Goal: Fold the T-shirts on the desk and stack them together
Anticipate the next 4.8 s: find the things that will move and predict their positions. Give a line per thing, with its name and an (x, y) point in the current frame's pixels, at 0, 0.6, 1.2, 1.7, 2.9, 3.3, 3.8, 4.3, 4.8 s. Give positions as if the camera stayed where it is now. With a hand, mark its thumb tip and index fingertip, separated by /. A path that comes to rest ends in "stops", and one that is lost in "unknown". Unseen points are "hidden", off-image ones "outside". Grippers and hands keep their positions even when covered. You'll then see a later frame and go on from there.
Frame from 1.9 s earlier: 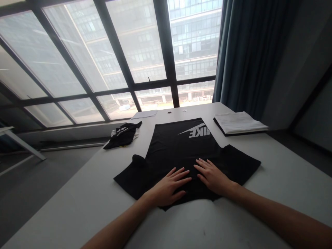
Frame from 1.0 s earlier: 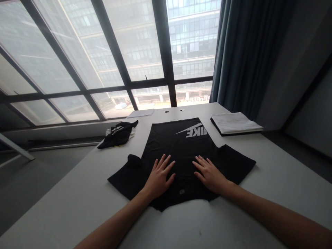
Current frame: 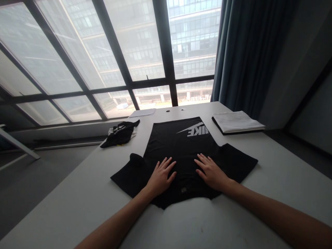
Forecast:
left hand: (175, 173)/(176, 162) (175, 173)/(176, 162) (175, 173)/(177, 162) (175, 173)/(177, 162) (175, 173)/(176, 162) (175, 173)/(176, 162) (174, 173)/(177, 162) (185, 198)/(195, 196) (176, 174)/(183, 172)

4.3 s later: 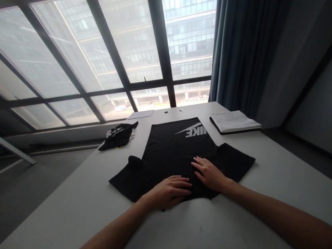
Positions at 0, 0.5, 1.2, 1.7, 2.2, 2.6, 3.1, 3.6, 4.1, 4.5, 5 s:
left hand: (184, 198)/(194, 196) (175, 175)/(181, 173) (179, 181)/(183, 169) stops
right hand: (197, 172)/(190, 163) (196, 173)/(190, 164) (196, 173)/(190, 164) (196, 169)/(192, 158) (196, 171)/(193, 160) (196, 170)/(193, 160) (196, 171)/(193, 160) (196, 171)/(193, 160) (199, 165)/(195, 157) (196, 169)/(192, 156) (216, 150)/(212, 144)

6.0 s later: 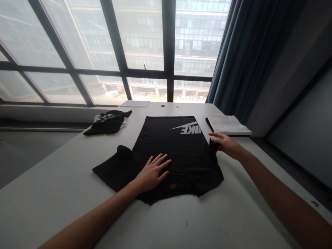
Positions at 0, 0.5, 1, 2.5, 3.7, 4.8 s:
left hand: (169, 172)/(172, 160) (168, 172)/(172, 161) (186, 172)/(192, 163) (215, 193)/(223, 178) (207, 173)/(210, 166) (204, 167)/(208, 164)
right hand: (212, 139)/(208, 135) (207, 153)/(204, 144) (207, 147)/(203, 144) (206, 144)/(207, 147) (207, 144)/(205, 146) (207, 146)/(205, 144)

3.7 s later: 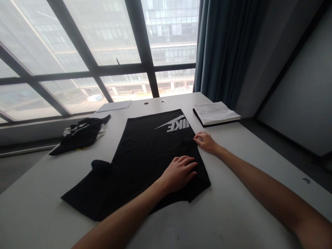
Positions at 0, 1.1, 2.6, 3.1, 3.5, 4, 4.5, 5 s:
left hand: (196, 173)/(199, 164) (193, 168)/(197, 162) (206, 197)/(212, 178) (201, 181)/(206, 165) (194, 172)/(193, 157) (211, 210)/(215, 180) (213, 215)/(217, 181) (212, 206)/(216, 182)
right hand: (195, 139)/(194, 141) (195, 141)/(193, 139) (199, 129)/(189, 139) (200, 131)/(193, 131) (189, 149)/(185, 140) (191, 148)/(185, 140) (191, 146)/(186, 138) (193, 141)/(187, 135)

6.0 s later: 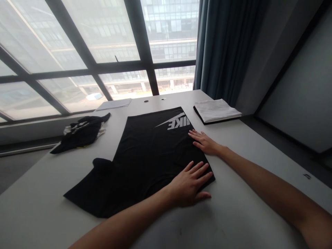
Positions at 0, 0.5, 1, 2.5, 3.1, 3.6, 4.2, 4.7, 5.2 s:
right hand: (193, 143)/(187, 134) (193, 142)/(187, 134) (192, 143)/(187, 137) (192, 143)/(187, 137) (192, 143)/(187, 137) (192, 144)/(187, 138) (197, 131)/(186, 143) (202, 127)/(190, 138) (199, 131)/(194, 124)

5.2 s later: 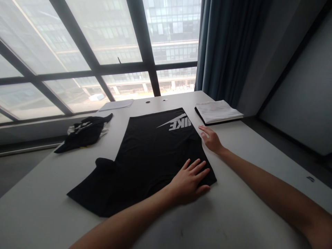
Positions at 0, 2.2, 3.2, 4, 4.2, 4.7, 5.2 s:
black Nike T-shirt: (158, 155) (168, 160) (166, 160) stops
right hand: (201, 132)/(196, 125) (194, 142)/(190, 139) (193, 143)/(190, 139) (190, 147)/(186, 138) (185, 156)/(184, 145) (188, 152)/(182, 143) (194, 141)/(191, 135)

